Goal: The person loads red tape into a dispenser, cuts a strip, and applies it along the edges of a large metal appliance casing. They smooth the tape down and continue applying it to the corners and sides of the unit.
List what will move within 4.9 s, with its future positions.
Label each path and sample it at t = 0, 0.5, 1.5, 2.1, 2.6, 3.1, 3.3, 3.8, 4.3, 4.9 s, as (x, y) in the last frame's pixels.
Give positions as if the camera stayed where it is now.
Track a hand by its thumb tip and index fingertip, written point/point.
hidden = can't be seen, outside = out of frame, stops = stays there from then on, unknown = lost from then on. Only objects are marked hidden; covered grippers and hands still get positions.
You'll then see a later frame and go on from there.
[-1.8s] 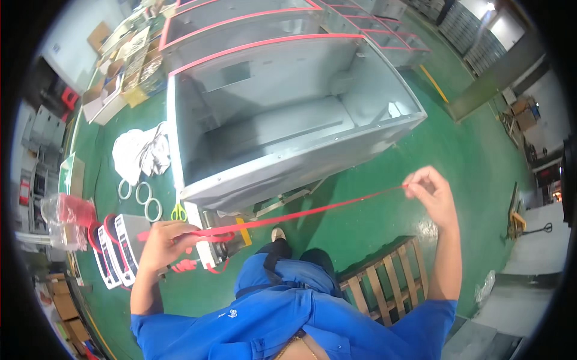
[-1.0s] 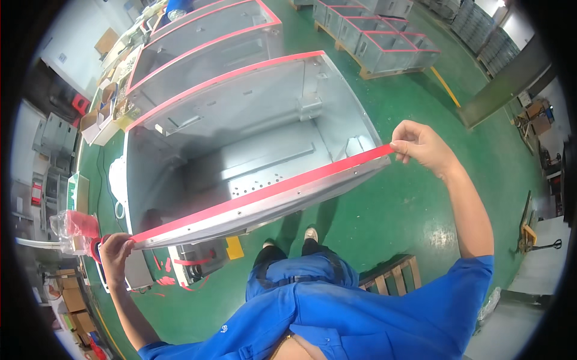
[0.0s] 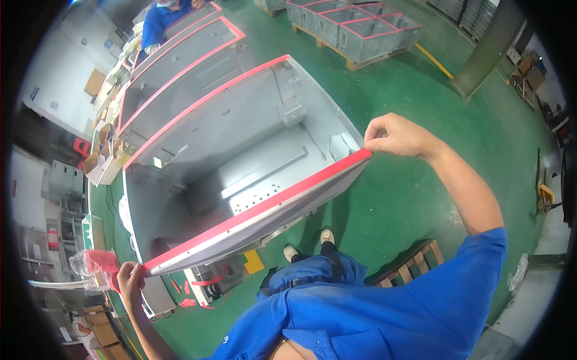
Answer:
long red tape strip: (263, 207) (267, 205) (265, 209) (262, 211) (257, 215) (252, 219) (255, 217) (253, 218) (245, 224) (238, 225)

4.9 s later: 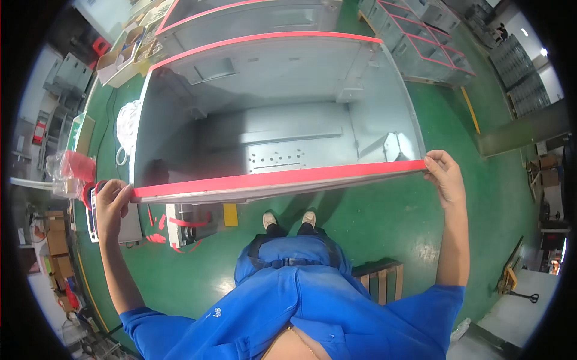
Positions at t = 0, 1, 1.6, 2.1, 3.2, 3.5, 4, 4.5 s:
long red tape strip: (278, 178) (279, 178) (251, 182) (232, 183) (221, 184) (217, 185) (208, 185) (208, 184)
left hand: (128, 186)/(127, 192) (132, 190)/(127, 196) (134, 191)/(130, 197) (137, 190)/(135, 193) (142, 189)/(140, 189) stops
right hand: (426, 158)/(426, 156) (426, 158)/(426, 154) (392, 174)/(397, 154) (348, 188)/(346, 161) (318, 196)/(314, 169) (256, 205)/(246, 176) (242, 202)/(228, 178) unknown

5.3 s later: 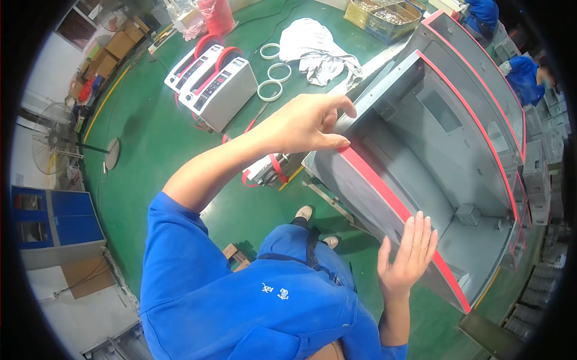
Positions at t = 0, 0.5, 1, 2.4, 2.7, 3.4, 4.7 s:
large grey metal casing: (415, 175) (415, 175) (415, 175) (428, 184) (432, 194) (433, 194) (426, 188)
long red tape strip: (397, 205) (412, 225) (398, 234) (450, 263) (444, 267) stops
left hand: (344, 142)/(345, 124) (307, 122)/(313, 110) (329, 135)/(348, 124) (363, 221)/(384, 208) (267, 204)/(275, 200) (256, 227)/(264, 223) (252, 189)/(253, 181)
right hand: (391, 238)/(411, 219) (311, 162)/(325, 137) (448, 298)/(464, 296) (421, 263)/(441, 255) (353, 245)/(378, 239) (343, 241)/(364, 233) (358, 244)/(384, 240)

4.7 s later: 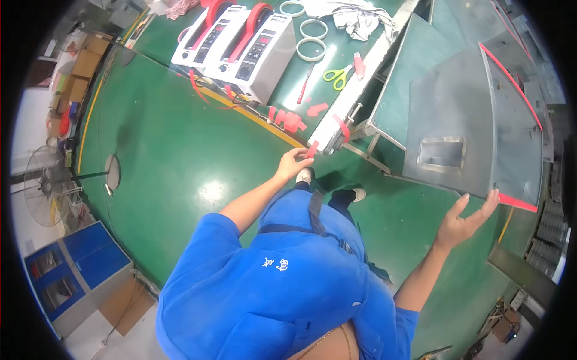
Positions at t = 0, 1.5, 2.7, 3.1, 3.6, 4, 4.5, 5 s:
short red tape strip: (312, 150) (495, 135) (489, 122) (485, 119) (490, 117) (489, 122) (488, 124) (502, 121)
left hand: (311, 161)/(306, 152) (459, 62)/(460, 60) (480, 43)/(473, 42) (476, 43)/(469, 42) (482, 48)/(474, 47) (480, 48)/(476, 46) (480, 49)/(475, 46) (500, 40)/(495, 40)
right hand: (471, 196)/(493, 189) (501, 204)/(500, 203) (492, 197)/(487, 200) (482, 201)/(477, 204) (484, 202)/(481, 206) (485, 202)/(481, 205) (487, 200)/(481, 204) (481, 208)/(476, 210)

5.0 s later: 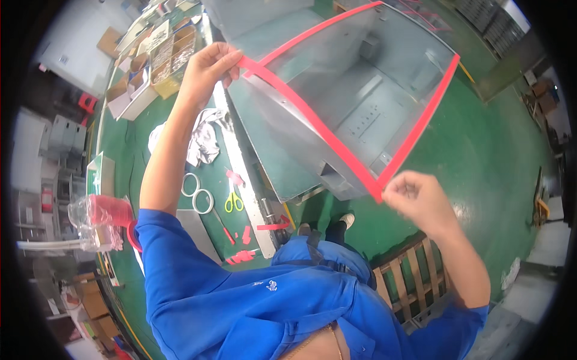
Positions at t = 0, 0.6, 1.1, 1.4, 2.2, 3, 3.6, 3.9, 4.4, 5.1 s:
short red tape strip: (314, 120) (356, 176) (345, 158) (327, 142) (323, 126) (321, 134) stops
left hand: (238, 53)/(239, 56) (337, 189)/(347, 161) (287, 163)/(288, 160) (262, 122)/(260, 117) (259, 86)/(256, 85) stops
right hand: (384, 197)/(385, 199) (368, 167)/(368, 156) (397, 153)/(396, 149) (395, 164)/(394, 163) (390, 173)/(390, 175) (382, 181)/(382, 183) (382, 180)/(382, 183) (379, 181)/(382, 182) (382, 184)/(385, 183) (387, 196)/(388, 183)

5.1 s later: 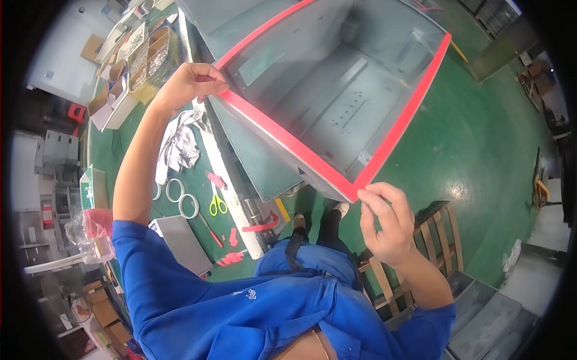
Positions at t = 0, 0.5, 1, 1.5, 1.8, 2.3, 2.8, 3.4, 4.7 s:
right hand: (366, 204)/(365, 191) (360, 206)/(361, 195) (354, 195)/(353, 183) (360, 185)/(362, 178) (359, 187)/(362, 178) (358, 187)/(361, 179) (355, 189)/(360, 180) (372, 200)/(372, 192) (371, 204)/(369, 188)

